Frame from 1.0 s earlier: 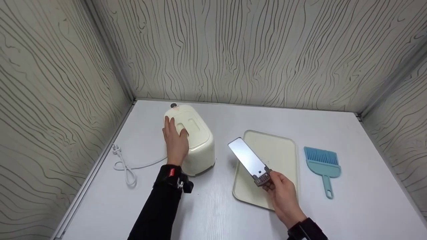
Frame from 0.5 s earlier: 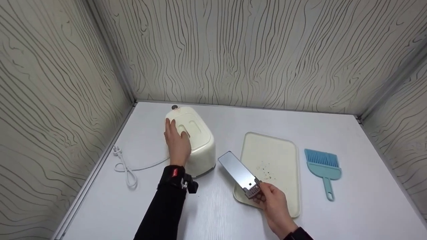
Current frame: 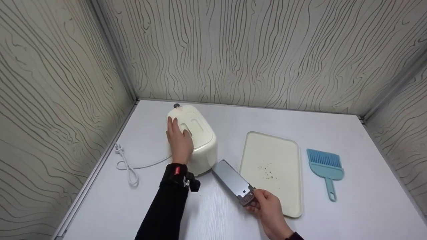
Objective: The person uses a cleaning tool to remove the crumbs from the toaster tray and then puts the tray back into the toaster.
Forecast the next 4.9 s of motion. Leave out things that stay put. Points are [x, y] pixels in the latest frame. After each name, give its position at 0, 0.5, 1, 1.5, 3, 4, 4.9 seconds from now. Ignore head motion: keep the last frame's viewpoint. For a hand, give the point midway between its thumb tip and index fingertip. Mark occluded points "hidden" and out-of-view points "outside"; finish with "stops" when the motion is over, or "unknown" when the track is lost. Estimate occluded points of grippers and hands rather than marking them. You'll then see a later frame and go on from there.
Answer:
metal crumb tray with gray handle: [234, 182] [228, 185] [222, 185] [218, 181] [217, 180] [214, 178] [212, 175]
right hand: [258, 196] [251, 199] [246, 199] [239, 196] [237, 192] [232, 188] [226, 184]

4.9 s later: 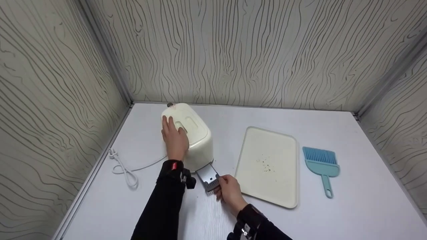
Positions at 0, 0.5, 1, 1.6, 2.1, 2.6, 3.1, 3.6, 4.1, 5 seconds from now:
metal crumb tray with gray handle: [209, 177] [207, 176] [206, 174] [204, 172] stops
right hand: [223, 185] [221, 182] [217, 177] [215, 174] [215, 173] [213, 171] [214, 170] [218, 165] [216, 167] [213, 169]

